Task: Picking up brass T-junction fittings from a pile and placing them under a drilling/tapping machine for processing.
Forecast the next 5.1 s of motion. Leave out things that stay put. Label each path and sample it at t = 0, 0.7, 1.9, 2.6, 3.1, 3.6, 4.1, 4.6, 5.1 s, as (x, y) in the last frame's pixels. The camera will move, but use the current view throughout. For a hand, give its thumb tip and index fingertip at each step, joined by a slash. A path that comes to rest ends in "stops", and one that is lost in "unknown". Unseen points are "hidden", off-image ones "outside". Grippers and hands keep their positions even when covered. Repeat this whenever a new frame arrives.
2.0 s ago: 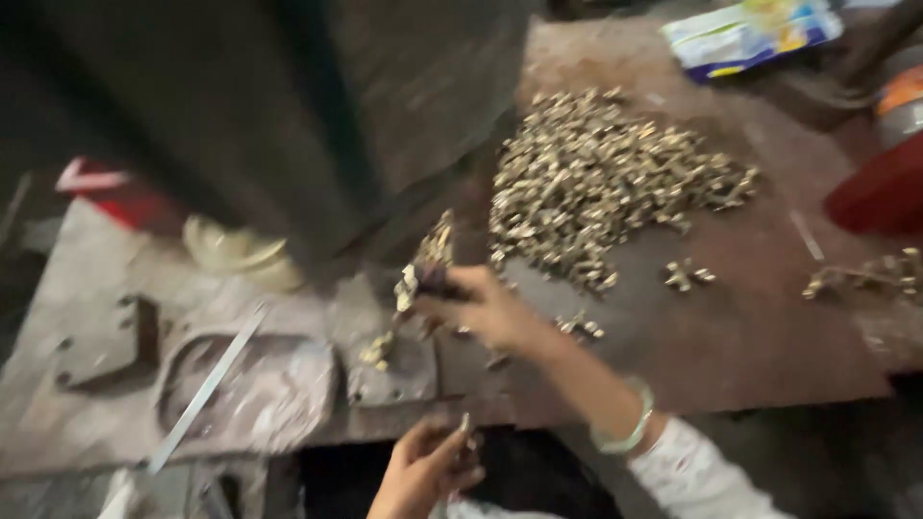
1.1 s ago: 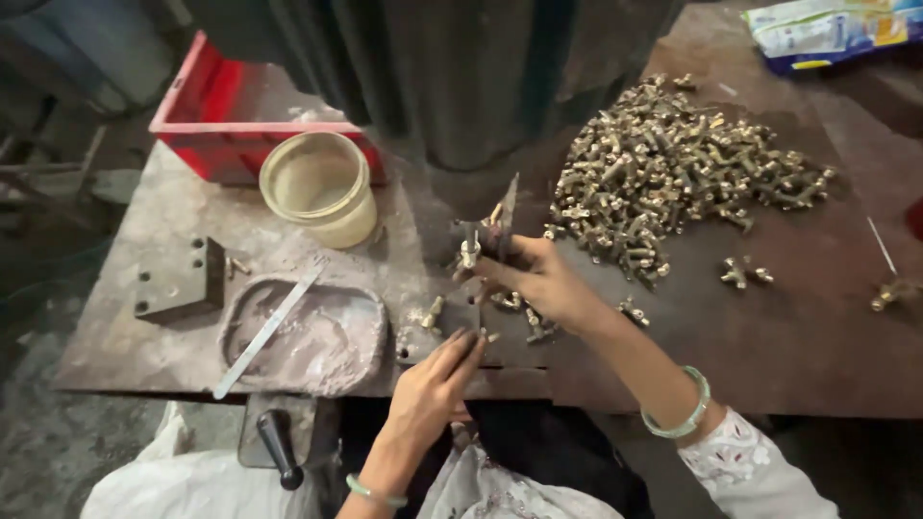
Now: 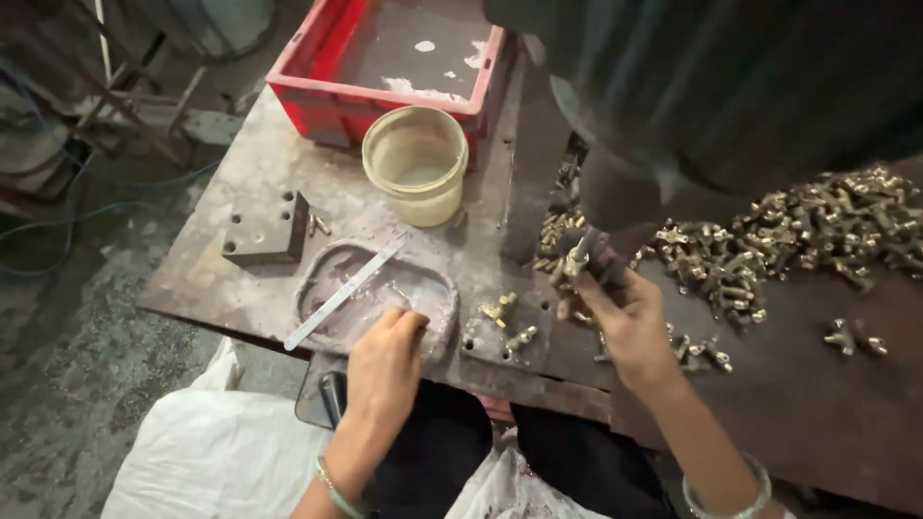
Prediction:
dark rag pad: (596, 257) (598, 256) (596, 270) (591, 290) (556, 408) (572, 298) (599, 262) stops
yellow brass T-fitting: (498, 308) (498, 308) (496, 348) (492, 325) (490, 309) stops
brass T-fitting: (519, 340) (519, 340) (519, 340) (519, 340) (519, 340) (548, 293) (566, 263) (560, 261) (567, 268)
small brass pin: (420, 326) (498, 354) hidden hidden hidden hidden hidden hidden hidden
left hand: (415, 337)/(423, 323) (487, 372)/(483, 356) (492, 356)/(477, 325) (552, 306)/(578, 266) (486, 420)/(497, 409) (549, 323)/(544, 290) (572, 351)/(580, 338) (597, 343)/(602, 333) (531, 400)/(562, 355)
right hand: (579, 276)/(564, 272) (574, 274)/(560, 267) (570, 285)/(558, 282) (568, 299)/(563, 283) (556, 437)/(562, 415) (559, 316)/(551, 290) (578, 283)/(570, 284) (571, 283)/(561, 282) (581, 283)/(563, 271)

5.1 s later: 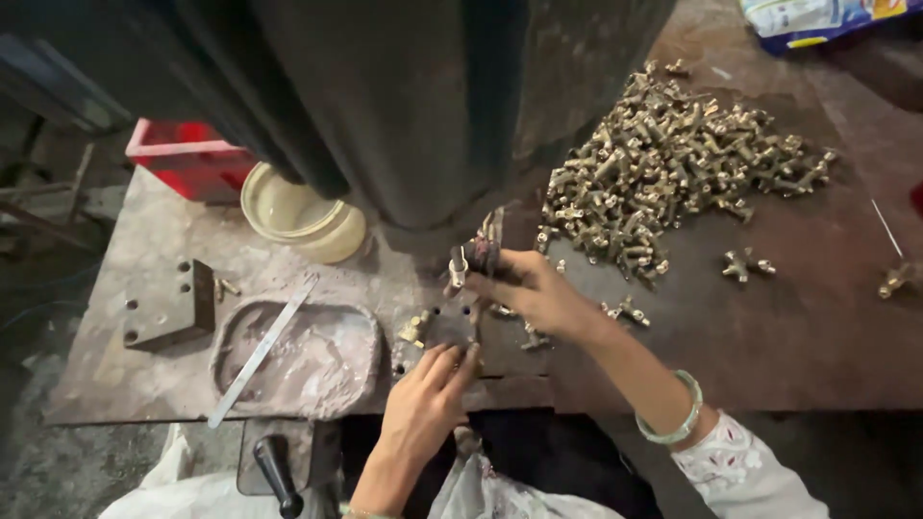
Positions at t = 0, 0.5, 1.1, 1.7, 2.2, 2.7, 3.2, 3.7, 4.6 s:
dark rag pad: (483, 261) (485, 259) (479, 260) (479, 260) (477, 254) (478, 258) (482, 263) (482, 264) (482, 413)
yellow brass T-fitting: (414, 329) (414, 329) (414, 329) (414, 329) (414, 329) (414, 329) (427, 319) (417, 361) (411, 324)
brass T-fitting: (457, 270) (464, 270) (449, 268) (452, 263) (448, 262) (449, 263) (454, 263) (450, 265) (455, 401)
brass T-fitting: (470, 353) (484, 348) (437, 344) stops
small brass pin: hidden hidden hidden (338, 370) (407, 375) (424, 367) hidden hidden hidden
left hand: (460, 407)/(473, 355) (462, 405)/(479, 359) (513, 345)/(511, 337) (342, 379)/(345, 367) (403, 392)/(397, 380) (429, 376)/(419, 363) (425, 331)/(414, 311) (409, 375)/(394, 346) (442, 410)/(439, 388)
right hand: (470, 282)/(453, 274) (478, 280)/(462, 277) (467, 282)/(463, 283) (464, 279)/(450, 277) (464, 276)/(449, 271) (463, 276)/(446, 273) (465, 277)/(451, 274) (464, 278)/(448, 274) (485, 437)/(476, 419)

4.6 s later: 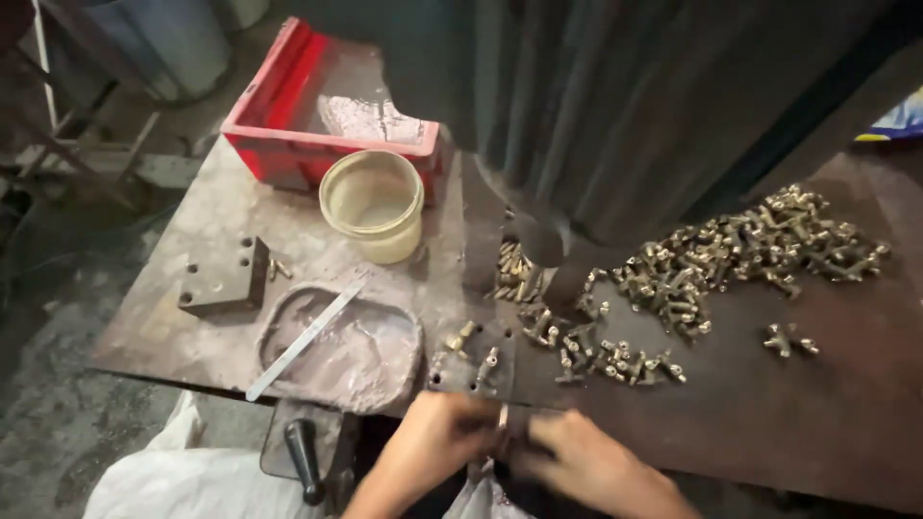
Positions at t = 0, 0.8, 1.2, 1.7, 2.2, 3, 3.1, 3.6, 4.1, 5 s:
dark rag pad: (521, 440) (560, 303) (562, 294) (557, 291) (560, 286) (558, 288) (557, 293) (550, 294) (555, 292) (559, 293)
yellow brass T-fitting: (460, 339) (460, 339) (460, 339) (460, 339) (460, 339) (460, 339) (460, 339) (460, 339) (460, 339) (460, 364)
brass T-fitting: (487, 366) (539, 288) (532, 294) (531, 301) (535, 290) (535, 288) (534, 290) (526, 292) (529, 290) (536, 290)
brass T-fitting: hidden hidden hidden (602, 427) (514, 366) (482, 365) stops
small brass pin: hidden hidden hidden hidden hidden (384, 355) (389, 368) (431, 378) (476, 381) hidden
left hand: (489, 427)/(487, 405) (534, 310)/(526, 275) (590, 357)/(597, 336) (565, 407)/(570, 387) (486, 408)/(507, 360) (385, 379)/(395, 359) (385, 378)/(391, 367) (424, 402)/(423, 386) (478, 393)/(469, 382) (466, 383)/(457, 353)
right hand: (521, 464)/(513, 445) (536, 309)/(527, 296) (539, 309)/(527, 310) (542, 308)/(524, 303) (539, 318)/(527, 309) (539, 305)/(529, 295) (536, 305)/(523, 301) (532, 313)/(521, 302) (537, 302)/(524, 294) (540, 306)/(523, 299)

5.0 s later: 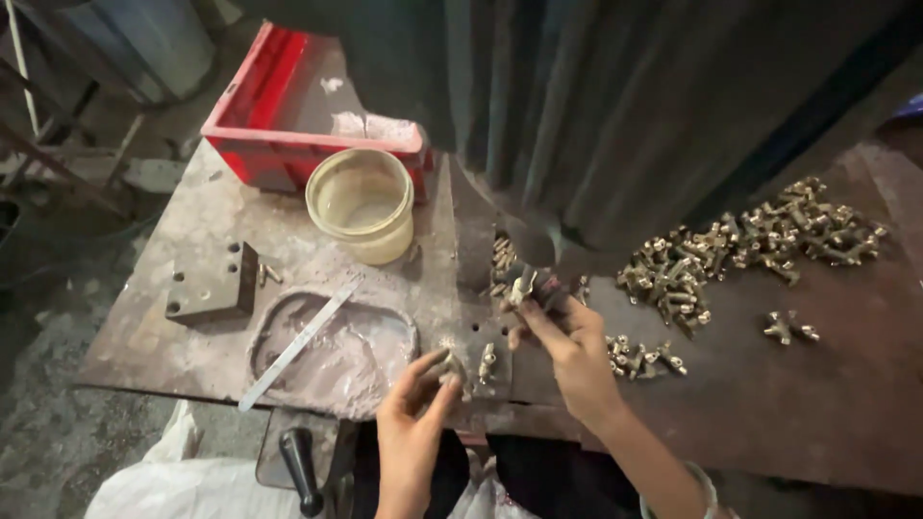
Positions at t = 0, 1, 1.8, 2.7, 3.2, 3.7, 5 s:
dark rag pad: (544, 291) (530, 313) (488, 350) (544, 312) (537, 292) (545, 292) (531, 293)
yellow brass T-fitting: (448, 368) hidden (455, 348) stops
brass T-fitting: (519, 290) (503, 312) (303, 100) hidden hidden hidden hidden
brass T-fitting: (487, 362) hidden hidden (530, 309) (524, 308) (533, 306) (502, 299)
brass T-fitting: hidden hidden hidden hidden (551, 392) hidden (473, 374)
left hand: (455, 386)/(444, 356) (486, 373)/(498, 336) (383, 314)/(377, 281) (623, 366)/(606, 349) (536, 416)/(533, 380) (481, 398)/(488, 357) (382, 401)/(381, 386)
right hand: (525, 305)/(508, 299) (523, 330)/(512, 313) (503, 375)/(489, 367) (520, 319)/(508, 314) (519, 314)/(504, 314) (527, 316)/(508, 308) (517, 312)/(504, 306)

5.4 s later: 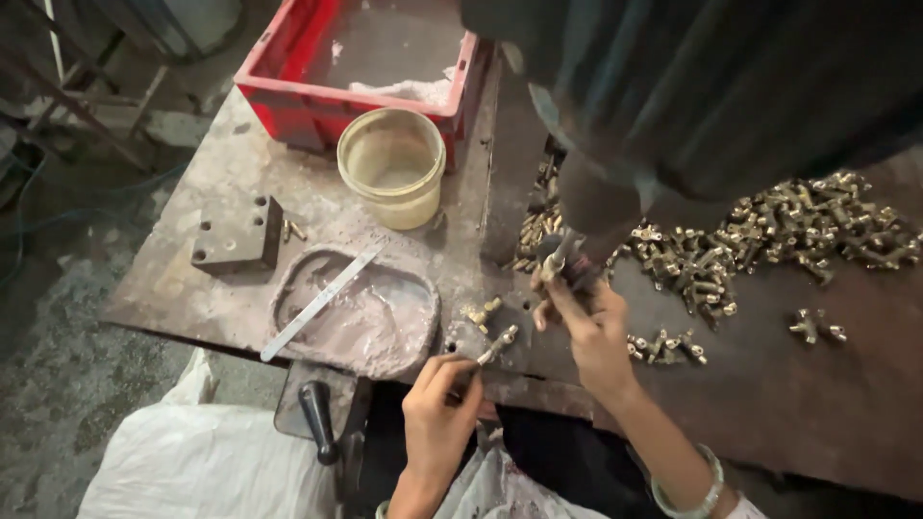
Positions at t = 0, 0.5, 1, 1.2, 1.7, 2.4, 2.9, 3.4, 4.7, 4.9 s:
dark rag pad: (577, 265) (579, 261) (580, 267) (576, 269) (564, 295) (514, 329) (584, 278) (579, 260) (589, 258) (586, 256)
yellow brass T-fitting: (483, 313) (485, 314) (470, 330) (476, 348) hidden hidden hidden (491, 311) stops
brass T-fitting: (554, 262) (554, 259) (554, 267) (551, 270) (544, 294) (378, 102) hidden hidden hidden hidden
brass T-fitting: (500, 342) (500, 342) (500, 342) (500, 342) (496, 329) (489, 311) (563, 266) (552, 264) stops
left hand: (477, 380)/(475, 368) (477, 338)/(470, 316) (476, 342)/(467, 315) (474, 360)/(462, 327) (538, 334)/(551, 296) (372, 256)/(373, 231) (558, 294)/(556, 255) (586, 362)/(606, 336) (503, 374)/(514, 343) (572, 359)/(577, 340)
right hand: (554, 280)/(542, 277) (559, 278)/(547, 269) (560, 283)/(546, 281) (558, 285)/(542, 280) (549, 309)/(539, 292) (542, 365)/(523, 346) (566, 288)/(556, 272) (564, 281)/(548, 286) (572, 276)/(551, 275) (569, 282)/(550, 275)

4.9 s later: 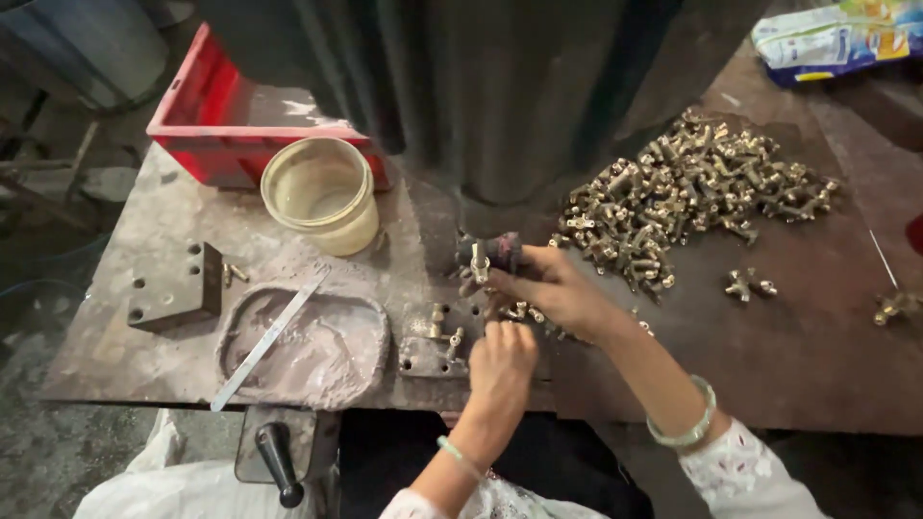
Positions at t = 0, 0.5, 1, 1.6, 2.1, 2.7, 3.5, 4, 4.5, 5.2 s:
dark rag pad: (503, 254) (504, 259) (496, 261) (493, 261) (497, 261) (495, 266) (487, 332) (452, 330) (510, 275) (503, 260)
yellow brass T-fitting: (434, 321) (434, 321) (434, 321) (434, 321) (436, 315) (426, 369) (426, 337) (426, 318) stops
brass T-fitting: (477, 264) (475, 260) (468, 267) (464, 265) (469, 263) (468, 265) (452, 322) (223, 78) hidden hidden
brass T-fitting: (454, 342) (454, 342) (454, 342) (454, 342) (454, 342) (454, 342) hidden hidden (485, 267) (472, 268)
small brass pin: hidden (342, 355) (369, 364) (434, 367) hidden hidden hidden hidden hidden hidden
left hand: (518, 354)/(520, 334) (336, 369)/(344, 352) (354, 376)/(353, 361) (441, 381)/(432, 372) (435, 322)/(424, 315) (416, 380)/(405, 351) (437, 333)/(431, 310) (374, 322)/(369, 291) (473, 284)/(435, 246) (581, 289)/(575, 269)
right hand: (491, 282)/(474, 277) (483, 279)/(470, 270) (482, 280)/(467, 277) (482, 276)/(467, 272) (481, 280)/(469, 279) (479, 278)/(465, 279) (477, 329)/(475, 317) (476, 353)/(458, 345) (493, 290)/(482, 274) (476, 281)/(476, 286)

